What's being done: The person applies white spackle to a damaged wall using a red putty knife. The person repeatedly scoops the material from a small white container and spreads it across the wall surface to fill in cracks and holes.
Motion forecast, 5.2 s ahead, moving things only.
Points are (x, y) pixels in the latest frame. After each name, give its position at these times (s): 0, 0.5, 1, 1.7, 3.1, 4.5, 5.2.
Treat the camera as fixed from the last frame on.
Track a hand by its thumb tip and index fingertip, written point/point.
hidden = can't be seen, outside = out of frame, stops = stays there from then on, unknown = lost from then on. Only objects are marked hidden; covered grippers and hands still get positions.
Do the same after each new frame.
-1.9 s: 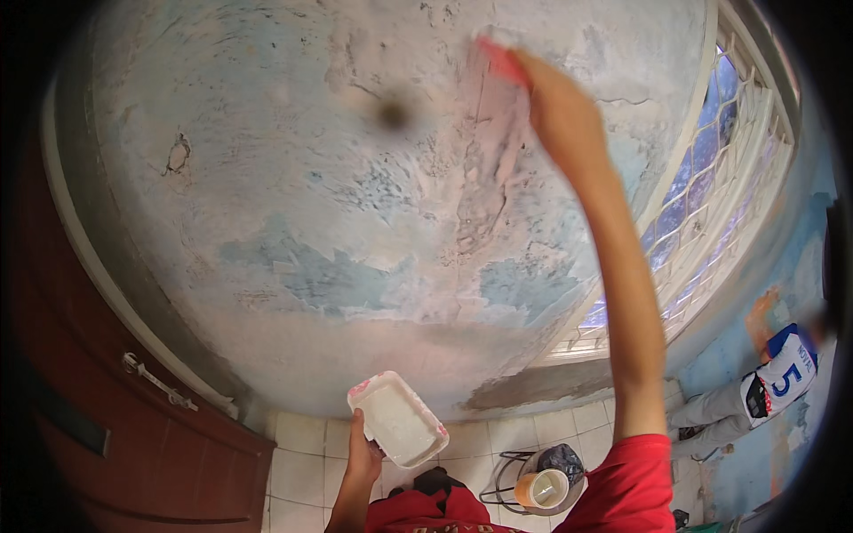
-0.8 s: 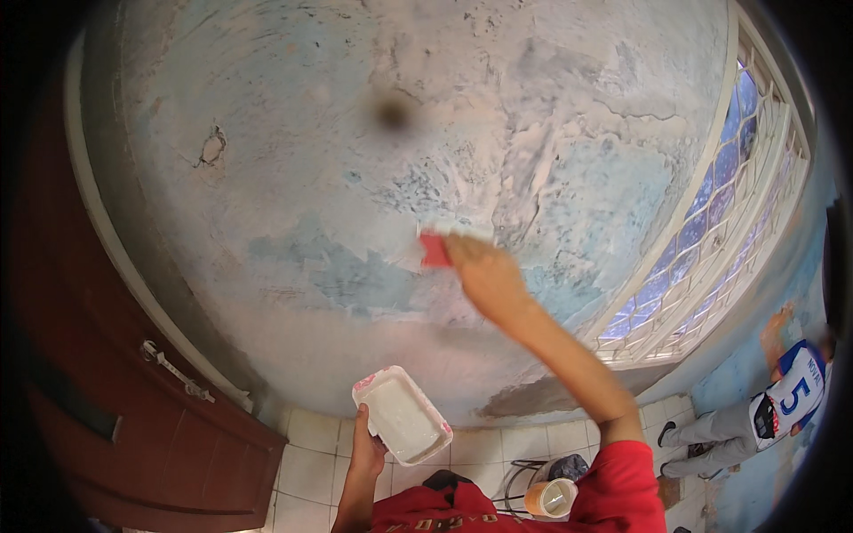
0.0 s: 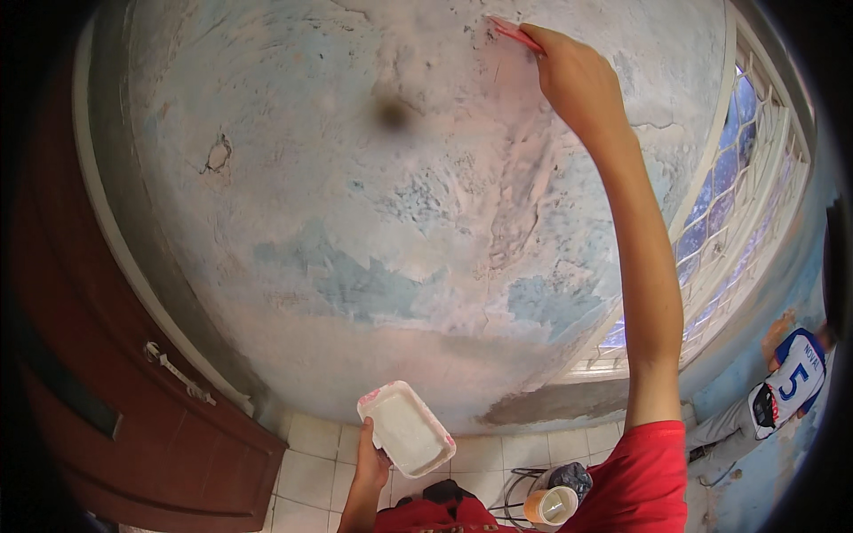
red putty knife: (516, 35) (456, 134) (426, 293) (480, 281) (408, 417) (478, 197) (452, 244)
white and pink spackle container: (405, 429) (403, 427) (405, 430) (387, 424) (396, 430) stops
left hand: (366, 417)/(382, 411) (361, 418)/(378, 412) (368, 427)/(378, 421) (351, 422)/(359, 413) (373, 418)/(376, 405) (360, 415)/(369, 409) (363, 419)/(371, 413)
right hand: (545, 63)/(525, 41) (482, 155)/(468, 141) (441, 293)/(434, 271) (499, 296)/(486, 274) (416, 427)/(416, 397) (485, 234)/(482, 194) (462, 265)/(456, 229)

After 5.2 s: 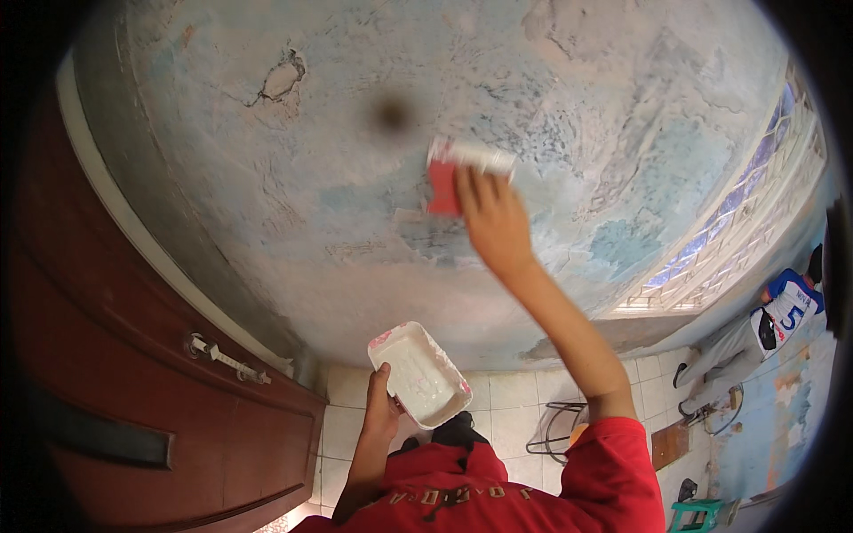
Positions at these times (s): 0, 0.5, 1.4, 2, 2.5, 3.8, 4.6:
red putty knife: (464, 176) (453, 109) (512, 198) (479, 273) (476, 340) (488, 319) hidden
right hand: (476, 198)/(466, 160) (470, 142)/(463, 102) (533, 223)/(523, 188) (487, 274)/(481, 268) (479, 353)/(474, 341) (502, 319)/(505, 302) (461, 373)/(451, 349)

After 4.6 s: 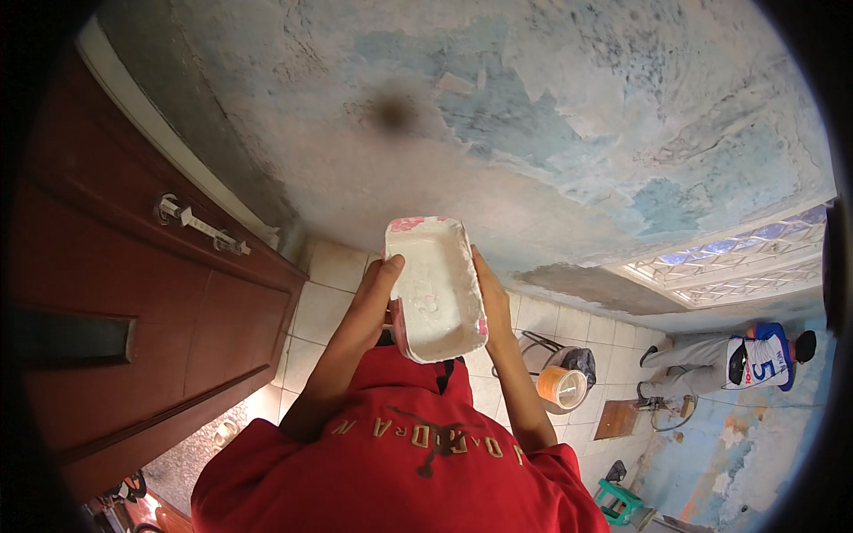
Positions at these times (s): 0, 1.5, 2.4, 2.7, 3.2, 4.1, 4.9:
red putty knife: hidden (484, 273) (471, 281) (460, 294) (443, 317) (558, 205) (657, 49)
white and pink spackle container: (435, 289) (403, 302) (398, 297) (396, 291) (394, 264) (404, 254) (391, 260)
left hand: (396, 256)/(409, 260) (423, 265)/(401, 256) (418, 259)/(391, 250) (405, 254)/(387, 250) (373, 227)/(376, 232) (363, 219)/(389, 218) (349, 230)/(372, 228)
right hand: (473, 279)/(470, 250) (500, 258)/(490, 242) (484, 262)/(475, 255) (473, 276)/(464, 270) (459, 301)/(438, 295) (574, 218)/(569, 205) (668, 89)/(671, 46)

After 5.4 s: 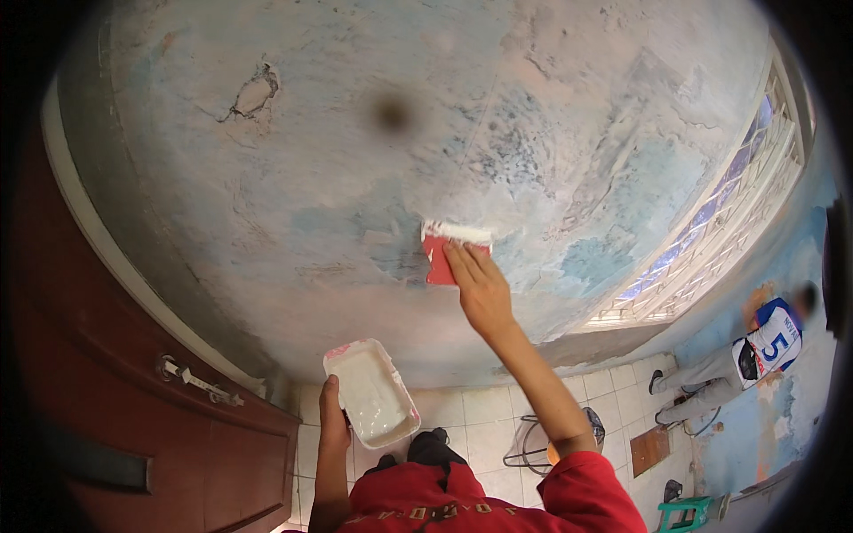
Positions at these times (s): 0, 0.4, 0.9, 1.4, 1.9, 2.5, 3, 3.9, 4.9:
red putty knife: (453, 252) (528, 50) (462, 168) (442, 252) (454, 172) (444, 228) (483, 152) (441, 289) (449, 261)
white and pink spackle container: (372, 393) (374, 395) (367, 396) (371, 393) (365, 411) (353, 401) (343, 406) (371, 417) (331, 375)
left hand: (331, 377)/(349, 373) (330, 379)/(347, 375) (328, 381)/(341, 378) (326, 383)/(337, 379) (322, 400)/(332, 393) (311, 384)/(322, 380) (300, 392)/(315, 390) (327, 410)/(338, 397) (292, 350)/(312, 348)
right hand: (467, 267)/(456, 240) (537, 87)/(532, 59) (496, 196)/(481, 158) (456, 255)/(443, 232) (464, 200)/(459, 167) (449, 251)/(448, 221) (495, 186)/(488, 152) (448, 301)/(444, 276) (473, 282)/(460, 254)

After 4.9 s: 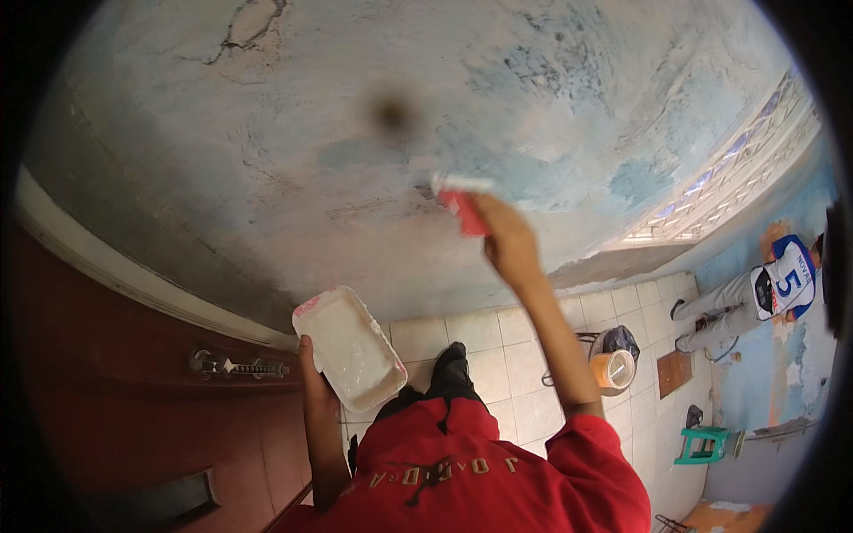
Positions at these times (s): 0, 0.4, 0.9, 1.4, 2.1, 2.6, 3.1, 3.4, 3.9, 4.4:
red putty knife: (464, 204) (492, 239) (490, 229) (514, 184) (472, 250) (484, 230) (528, 198) (500, 242) (465, 268) (464, 251)
white and pink spackle container: (349, 349) (362, 343) (368, 343) (373, 342) (369, 340) (376, 346) (365, 347) (366, 346) (377, 342) (376, 341)
left hand: (301, 336)/(325, 321) (313, 328)/(338, 316) (321, 325)/(343, 313) (326, 323)/(348, 312) (325, 318)/(349, 310) (330, 327)/(355, 317) (319, 331)/(346, 320) (323, 324)/(348, 316) stops
right hand: (495, 226)/(476, 196) (513, 249)/(500, 223) (500, 244)/(497, 214) (529, 213)/(520, 177) (483, 265)/(480, 235) (499, 250)/(491, 220) (530, 225)/(534, 191) (515, 260)/(509, 228) (483, 280)/(474, 251) (475, 266)/(469, 240)

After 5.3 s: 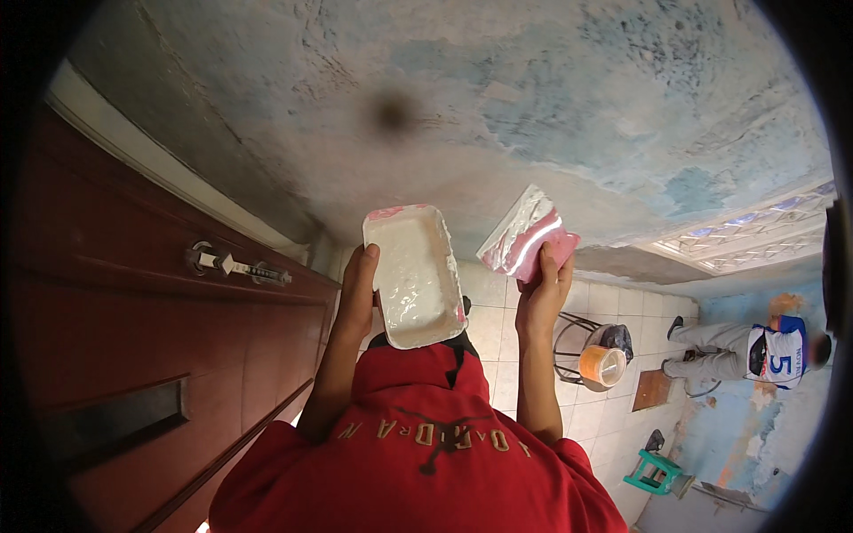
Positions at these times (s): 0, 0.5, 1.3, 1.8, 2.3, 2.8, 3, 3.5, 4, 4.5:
red putty knife: (528, 237) (482, 273) (493, 265) (502, 259) (481, 268) (476, 288) (468, 296) (437, 318) (428, 319) (471, 270)
white and pink spackle container: (414, 276) (425, 275) (433, 294) (416, 289) (401, 299) (402, 296) (402, 292) (397, 282) (399, 288) (404, 257)
left hand: (371, 245)/(389, 242) (383, 246)/(401, 242) (402, 262)/(415, 260) (406, 260)/(396, 247) (414, 264)/(393, 246) (419, 260)/(394, 250) (420, 253)/(392, 244) (411, 241)/(383, 233) (412, 249)/(384, 248) (373, 222)/(380, 226)
right hand: (537, 251)/(538, 241) (473, 298)/(476, 269) (480, 287)/(476, 267) (516, 256)/(524, 234) (496, 259)/(498, 241) (483, 272)/(483, 265) (476, 280)/(476, 272) (445, 304)/(439, 292) (437, 302)/(426, 293) (481, 273)/(475, 251)

